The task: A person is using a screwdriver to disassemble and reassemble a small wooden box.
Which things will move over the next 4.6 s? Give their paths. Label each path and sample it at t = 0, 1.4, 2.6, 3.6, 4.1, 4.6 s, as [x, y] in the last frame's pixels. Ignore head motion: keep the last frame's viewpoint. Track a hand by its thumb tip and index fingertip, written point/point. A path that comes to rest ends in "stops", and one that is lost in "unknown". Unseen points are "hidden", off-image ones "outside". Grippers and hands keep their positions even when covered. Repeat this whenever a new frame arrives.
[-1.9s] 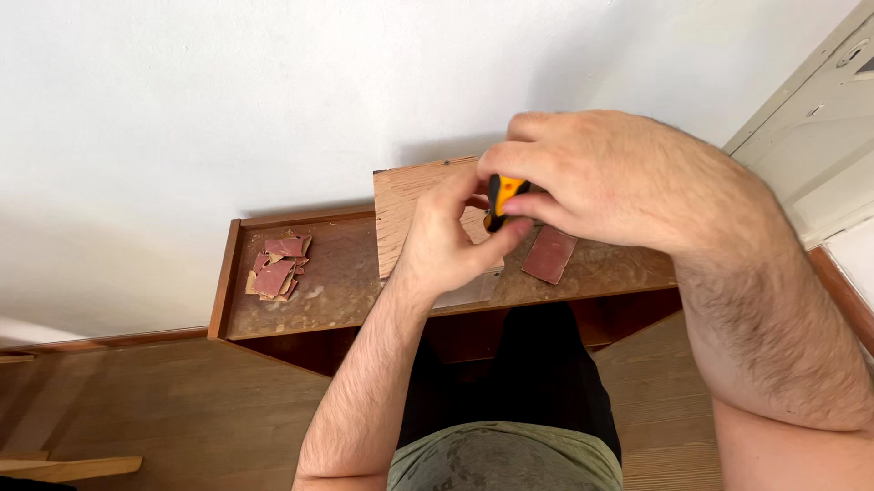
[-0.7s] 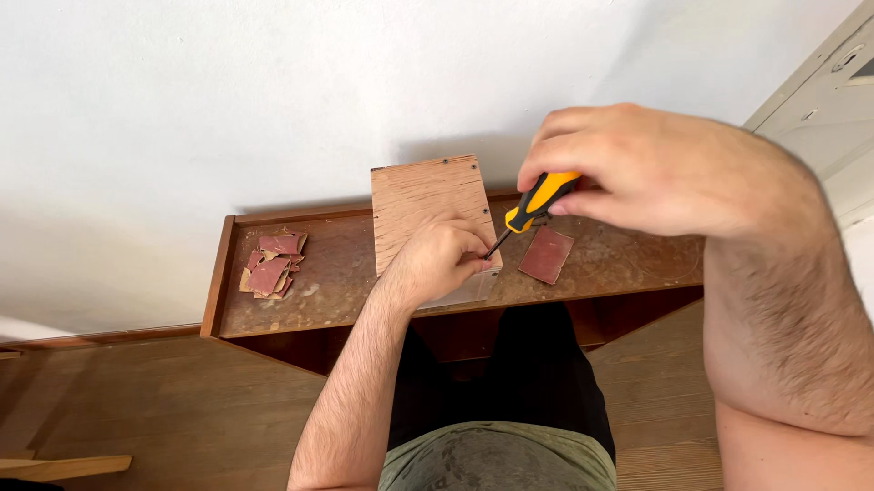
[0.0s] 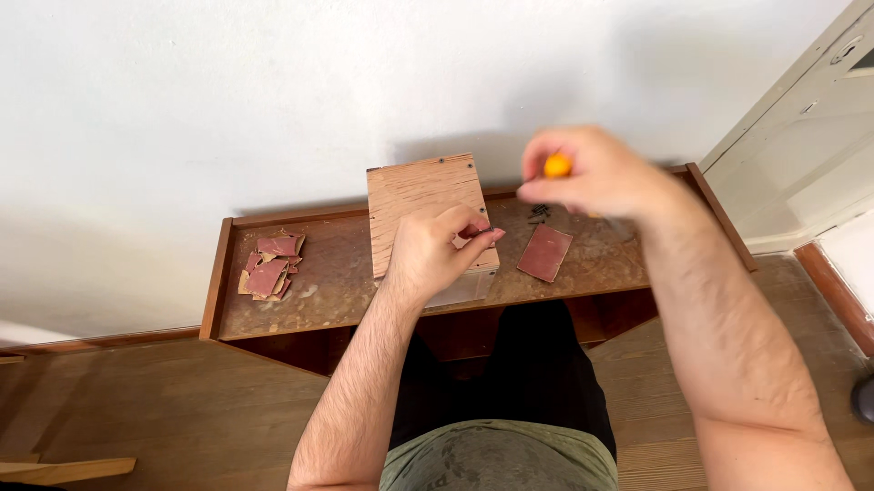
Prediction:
yellow and black screwdriver: [554, 169] [553, 176] [499, 168] [503, 148] [498, 149] [489, 147]
left hand: [494, 235]/[485, 229] [462, 229]/[459, 222] [467, 230]/[467, 230] [497, 174]/[493, 172] [502, 177]/[495, 165] [504, 171]/[485, 164]
right hand: [525, 197]/[530, 181] [535, 185]/[546, 182] [481, 112]/[499, 145] [491, 117]/[501, 133] [473, 114]/[525, 131] [495, 134]/[480, 83]

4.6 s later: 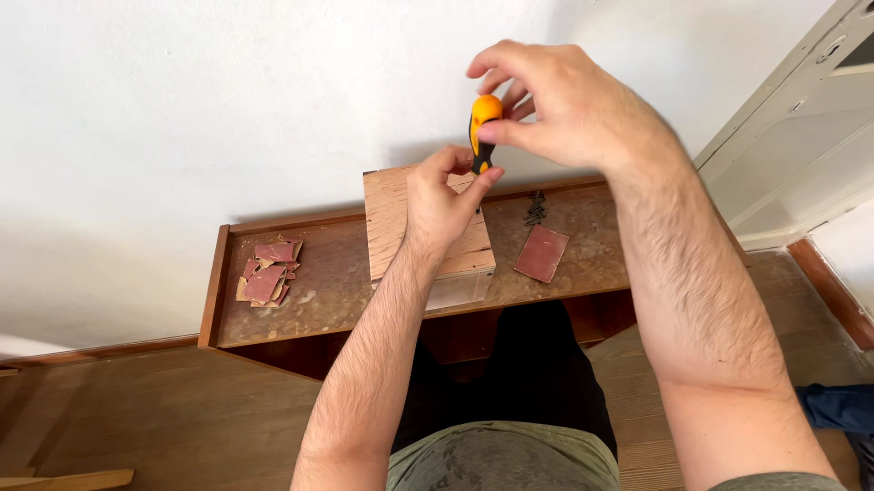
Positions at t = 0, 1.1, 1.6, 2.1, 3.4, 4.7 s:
left hand: [498, 171]/[479, 164] [497, 163]/[479, 150] [500, 162]/[479, 145] [507, 163]/[480, 148] [503, 165]/[484, 137] [493, 152]/[486, 146]
right hand: [488, 134]/[472, 84] [495, 124]/[478, 76] [481, 133]/[489, 83] [482, 124]/[494, 91] [491, 116]/[477, 97] [508, 97]/[470, 82]

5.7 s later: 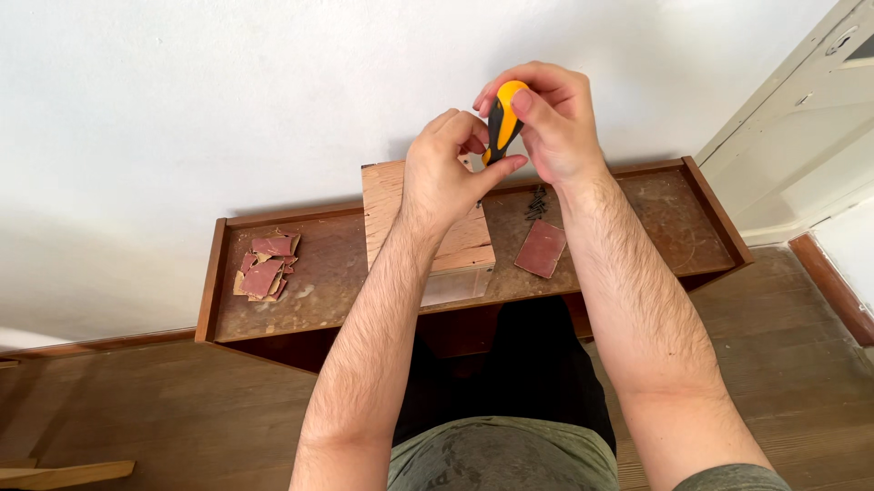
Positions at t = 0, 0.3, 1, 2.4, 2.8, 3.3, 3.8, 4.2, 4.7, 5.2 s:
yellow and black screwdriver: [498, 138] [496, 129] [501, 129] [495, 129] [475, 134] [442, 137] [469, 149] [470, 112] [475, 95] [477, 98]
left hand: [521, 163]/[485, 148] [508, 152]/[485, 145] [504, 147]/[506, 125] [507, 146]/[492, 134] [496, 139]/[465, 136] [479, 126]/[438, 134] [487, 160]/[475, 114] [471, 136]/[452, 127] [448, 214]/[422, 171] [465, 159]/[444, 123]
right hand: [512, 91]/[488, 100] [505, 78]/[492, 71] [516, 74]/[478, 87] [524, 50]/[504, 64] [473, 212]/[477, 207] [529, 186]/[525, 181] [530, 169]/[530, 160] [450, 128]/[488, 114] [465, 90]/[491, 86] [468, 102]/[478, 93]

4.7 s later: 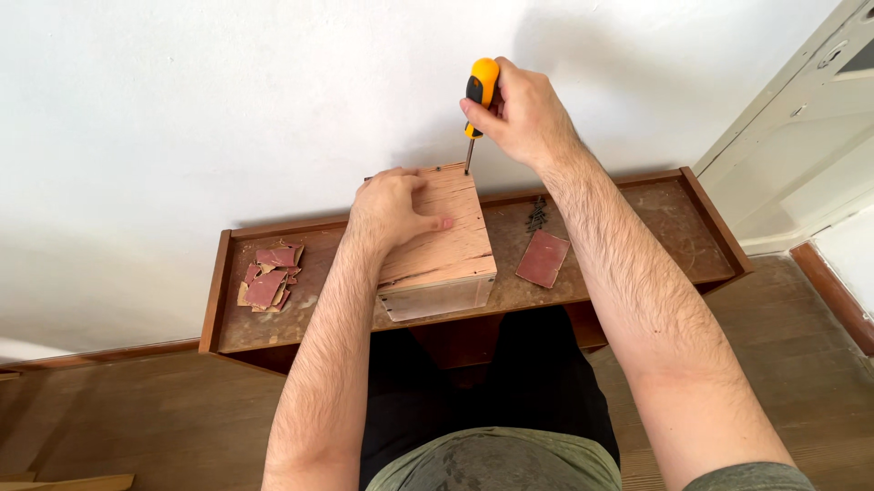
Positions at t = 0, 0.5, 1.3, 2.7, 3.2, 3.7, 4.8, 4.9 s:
left hand: [450, 224]/[425, 183] [467, 171]/[446, 136] [486, 137]/[478, 124] [479, 122]/[480, 107] [493, 128]/[470, 119] [488, 129]/[477, 108] [480, 123]/[478, 115] [491, 126]/[473, 124]
right hand: [466, 105]/[492, 100] [470, 116]/[480, 107] [467, 100]/[482, 63] [480, 56]/[458, 53] [455, 85]/[472, 62] [476, 75]/[468, 62] [470, 62]/[457, 50] [467, 65]/[470, 44]

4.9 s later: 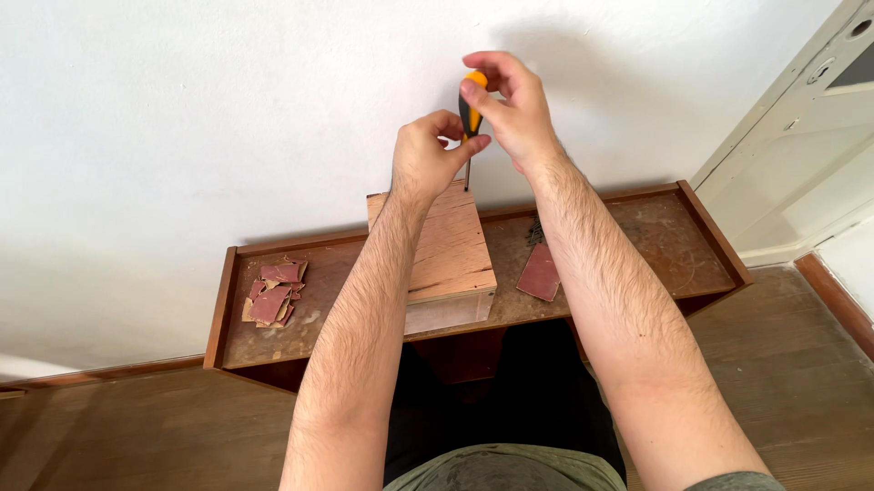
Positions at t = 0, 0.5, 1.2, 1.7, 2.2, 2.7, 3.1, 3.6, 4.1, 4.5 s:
yellow and black screwdriver: [470, 119] [465, 118] [460, 123] [462, 118] [467, 119] [466, 117] [408, 108] [411, 142] [431, 178] [430, 180]
left hand: [487, 139]/[469, 138] [473, 138]/[468, 119] [487, 145]/[460, 128] [471, 138]/[463, 135] [484, 145]/[460, 139] [479, 136]/[463, 135] [426, 119]/[417, 123] [429, 152]/[415, 154] [438, 176]/[432, 183] [436, 179]/[430, 186]
right hand: [461, 83]/[464, 63] [469, 75]/[453, 71] [458, 95]/[460, 83] [464, 85]/[455, 71] [449, 106]/[465, 79] [454, 108]/[460, 78] [459, 194]/[472, 188] [454, 184]/[475, 189] stops

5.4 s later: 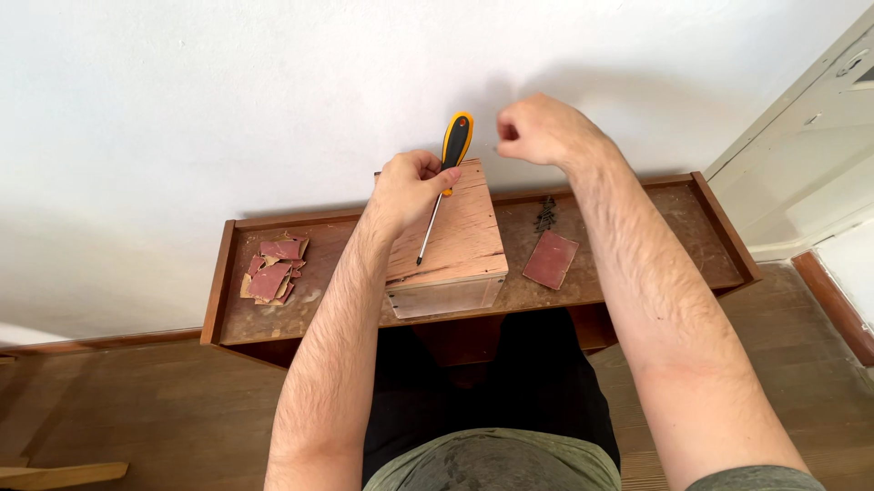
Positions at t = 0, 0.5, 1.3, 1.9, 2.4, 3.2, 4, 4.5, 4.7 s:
yellow and black screwdriver: [448, 172] [459, 180] [382, 288] [385, 281] [388, 286] [419, 280] [419, 274] [424, 280] [424, 287]
plywood side panel: hidden hidden hidden [496, 288] [494, 292] [491, 295] [510, 278] [526, 279] [529, 277]
left hand: [456, 171]/[446, 177] [469, 189]/[454, 182] [378, 297]/[389, 282] [380, 282]/[397, 281] [390, 291]/[400, 287] [428, 295]/[427, 284] [429, 291]/[424, 282] [432, 296]/[424, 285] [435, 302]/[425, 284]
right hand: [489, 145]/[508, 147] [548, 211]/[551, 209] [480, 205]/[486, 174] [499, 227]/[510, 191] [498, 298]/[512, 196] [473, 343]/[499, 268] [516, 313]/[520, 289] [538, 314]/[536, 294] [542, 311]/[539, 290]

